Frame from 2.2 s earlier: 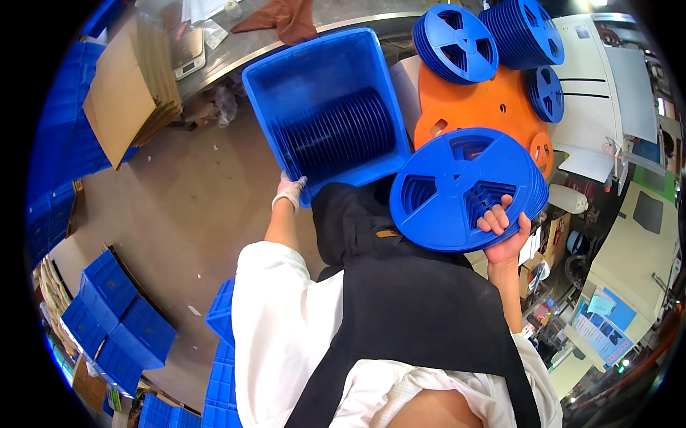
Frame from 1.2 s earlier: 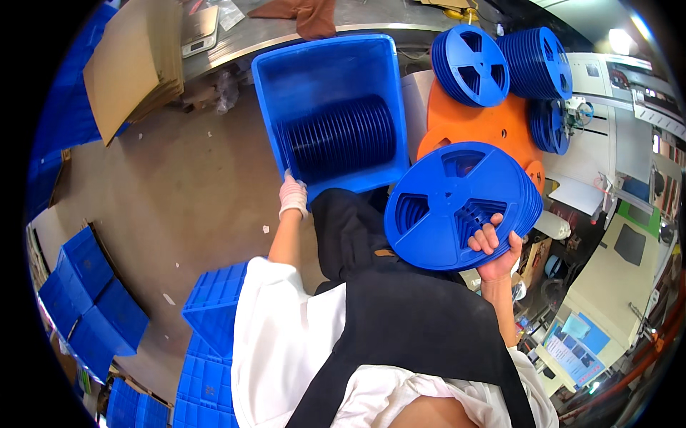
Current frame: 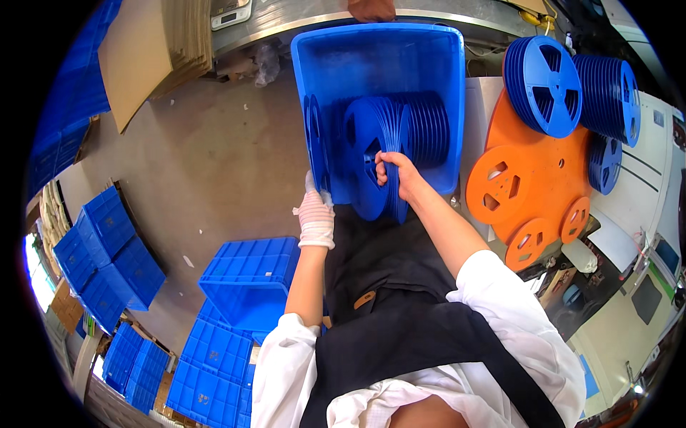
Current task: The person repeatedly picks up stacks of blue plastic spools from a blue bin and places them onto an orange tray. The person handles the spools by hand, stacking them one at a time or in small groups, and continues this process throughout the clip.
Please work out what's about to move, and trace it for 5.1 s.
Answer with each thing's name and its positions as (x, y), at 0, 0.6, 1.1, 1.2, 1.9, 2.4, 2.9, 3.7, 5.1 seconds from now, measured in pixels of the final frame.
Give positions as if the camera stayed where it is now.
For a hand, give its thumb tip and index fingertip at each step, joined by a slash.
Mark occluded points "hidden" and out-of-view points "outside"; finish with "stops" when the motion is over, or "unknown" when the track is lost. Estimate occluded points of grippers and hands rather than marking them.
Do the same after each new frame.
stack of blue plastic spools: (379, 157) (429, 198) (460, 259) (468, 269) (489, 281) (500, 269) (496, 261) (487, 237) (392, 181)
blue plastic spool: hidden (418, 192) (460, 242) (468, 252) (484, 234) (375, 189) (346, 183) (307, 154) (322, 134)
left hand: (323, 193)/(308, 171) (328, 205)/(320, 191) (477, 293)/(501, 255) (459, 265)/(473, 224) (388, 289)/(413, 263) (322, 280)/(325, 261) (304, 264)/(307, 238) (325, 205)/(320, 190) (335, 183)/(319, 170)
right hand: (382, 154)/(377, 160) (480, 216)/(466, 218) (542, 324)/(521, 322) (541, 333)/(522, 328) (566, 321)/(547, 313) (542, 266)/(527, 242) (538, 269)/(531, 256) (503, 253)/(497, 242) (418, 195)/(412, 194)

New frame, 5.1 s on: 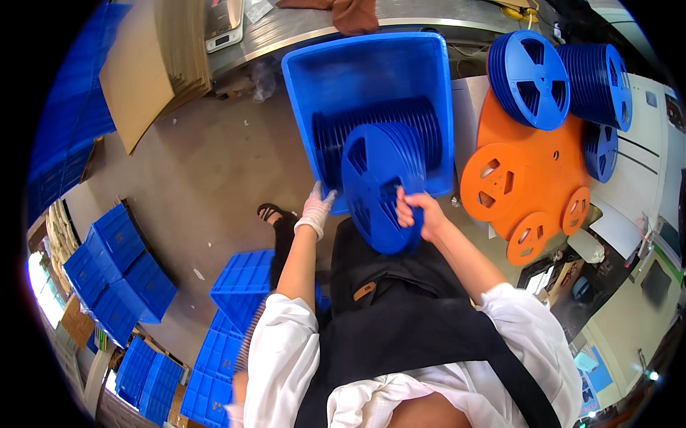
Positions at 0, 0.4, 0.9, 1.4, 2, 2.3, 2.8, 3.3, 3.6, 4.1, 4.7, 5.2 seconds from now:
stack of blue plastic spools: (384, 187) (458, 226) (454, 241) (449, 245) (459, 240) (467, 230) (459, 206) (455, 253) (452, 268) (441, 283) (456, 266) (454, 272)
blue plastic spool: hidden hidden (391, 129) (388, 132) (388, 138) (390, 168) (421, 214) (454, 245) (454, 262) (441, 281) (458, 257) (453, 269)
left hand: (335, 192)/(319, 181) (372, 176)/(365, 166) (396, 149)/(392, 148) (396, 152)/(393, 155) (393, 157)/(388, 163) (383, 190)/(369, 199) (438, 262)/(430, 261) (304, 280)/(309, 265) (297, 278)/(297, 258) (453, 310)/(474, 282) (312, 223)/(303, 203) (347, 251)/(342, 235)
right hand: (408, 198)/(404, 198) (475, 281)/(468, 269) (471, 303)/(464, 294) (469, 307)/(461, 296) (468, 296)/(461, 287) (454, 262)/(454, 248) (425, 263)/(420, 233) (552, 287)/(532, 280) (551, 313)/(534, 311) (540, 323)/(515, 317) (556, 307)/(535, 301) (550, 320)/(526, 313)

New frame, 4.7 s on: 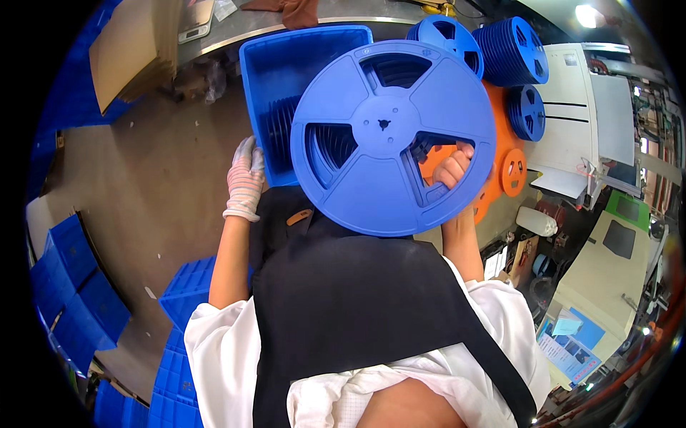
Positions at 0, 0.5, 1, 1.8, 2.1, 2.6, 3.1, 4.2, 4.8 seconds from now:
stack of blue plastic spools: (388, 141) (386, 137) (383, 137) (422, 147) (421, 144) (418, 122) (416, 134) (403, 128) (415, 140)
blue plastic spool: (388, 131) (383, 129) (381, 127) (364, 111) (295, 91) (312, 90) (326, 83) (361, 83) (370, 119)
left hand: (259, 151)/(251, 138) (289, 147)/(286, 132) (291, 143)/(275, 131) (264, 135)/(252, 113) (202, 130)/(178, 106) (372, 187)/(373, 119) (365, 187)/(391, 156) (376, 199)/(402, 180) (259, 95)/(225, 55)
right hand: (500, 164)/(474, 156) (498, 170)/(468, 161) (493, 162)/(468, 151) (479, 148)/(453, 136) (460, 143)/(449, 140) (439, 138)/(410, 121) (430, 144)/(399, 125) (436, 155)/(416, 134) (445, 189)/(432, 160)

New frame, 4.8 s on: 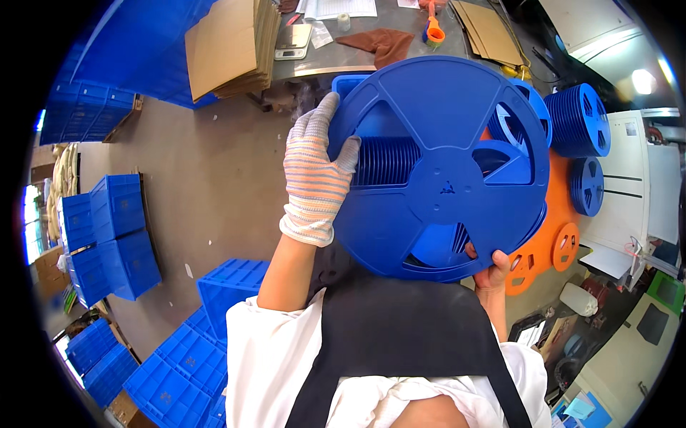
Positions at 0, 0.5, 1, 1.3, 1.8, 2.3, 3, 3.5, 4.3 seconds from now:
blue plastic spool: (442, 180) (432, 184) (418, 188) (414, 192) (411, 194) (403, 195) (412, 190) (416, 194) (420, 198)
left hand: (355, 140)/(332, 98) (349, 142)/(316, 103) (321, 135)/(298, 113) (325, 151)/(294, 113) (312, 155)/(296, 123) (303, 146)/(285, 129) (264, 140)/(303, 131) (288, 180)/(328, 189) (304, 172)/(311, 177)
right hand: (494, 252)/(488, 224) (490, 261)/(484, 234) (477, 270)/(474, 234) (474, 275)/(469, 235) (473, 276)/(469, 234) (464, 280)/(463, 238) (479, 264)/(471, 228) (482, 248)/(473, 217) (483, 253)/(476, 220)

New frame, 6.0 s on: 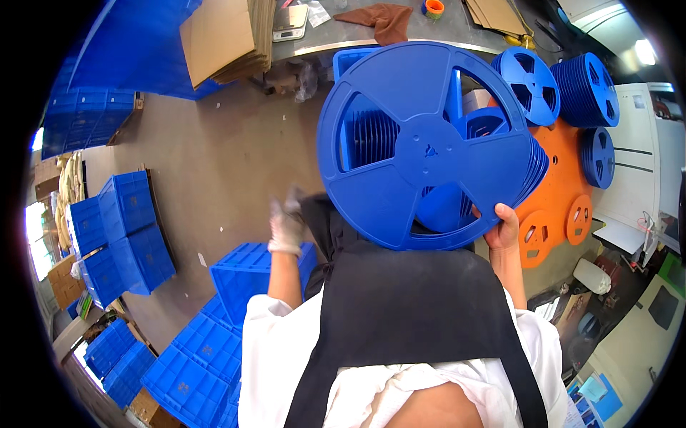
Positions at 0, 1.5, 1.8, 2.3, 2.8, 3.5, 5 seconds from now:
stack of blue plastic spools: (480, 171) (480, 175) (484, 176) (481, 178) (479, 183) (463, 161) (457, 151)
blue plastic spool: (427, 148) (426, 141) (431, 147) (430, 158) (432, 166) (371, 147) (384, 148)
left hand: (281, 198)/(301, 194) (324, 158)/(322, 146) (322, 152)/(317, 135) (422, 169)/(400, 148) (412, 166)/(403, 156) (390, 161)/(393, 144) (359, 148)/(406, 151)
right hand: (498, 205)/(490, 183) (491, 196)/(477, 181) (495, 203)/(481, 186) (492, 205)/(482, 191) (494, 206)/(483, 196) (489, 180)/(476, 175) (469, 163)/(454, 160)

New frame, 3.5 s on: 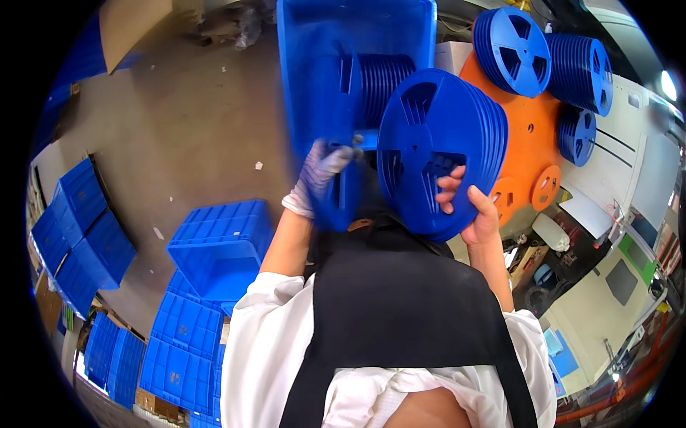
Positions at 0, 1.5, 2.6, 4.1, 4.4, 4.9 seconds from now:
stack of blue plastic spools: (442, 154) (436, 140) (336, 90) (405, 128) (416, 133) (431, 147)
blue plastic spool: (325, 131) (342, 135) (258, 168) hidden hidden hidden
blue plastic spool: (427, 152) hidden (324, 92) (400, 122) (415, 126) (430, 135)
left hand: (349, 154)/(353, 122) (309, 136)/(371, 139) (269, 172)/(280, 165) (285, 136)/(291, 138) (263, 123)/(262, 110) (413, 128)/(406, 89)
right hand: (471, 187)/(456, 171) (450, 162)/(430, 146) (355, 94)/(349, 92) (483, 154)/(470, 152) (514, 187)/(493, 184) (521, 204)/(497, 197)

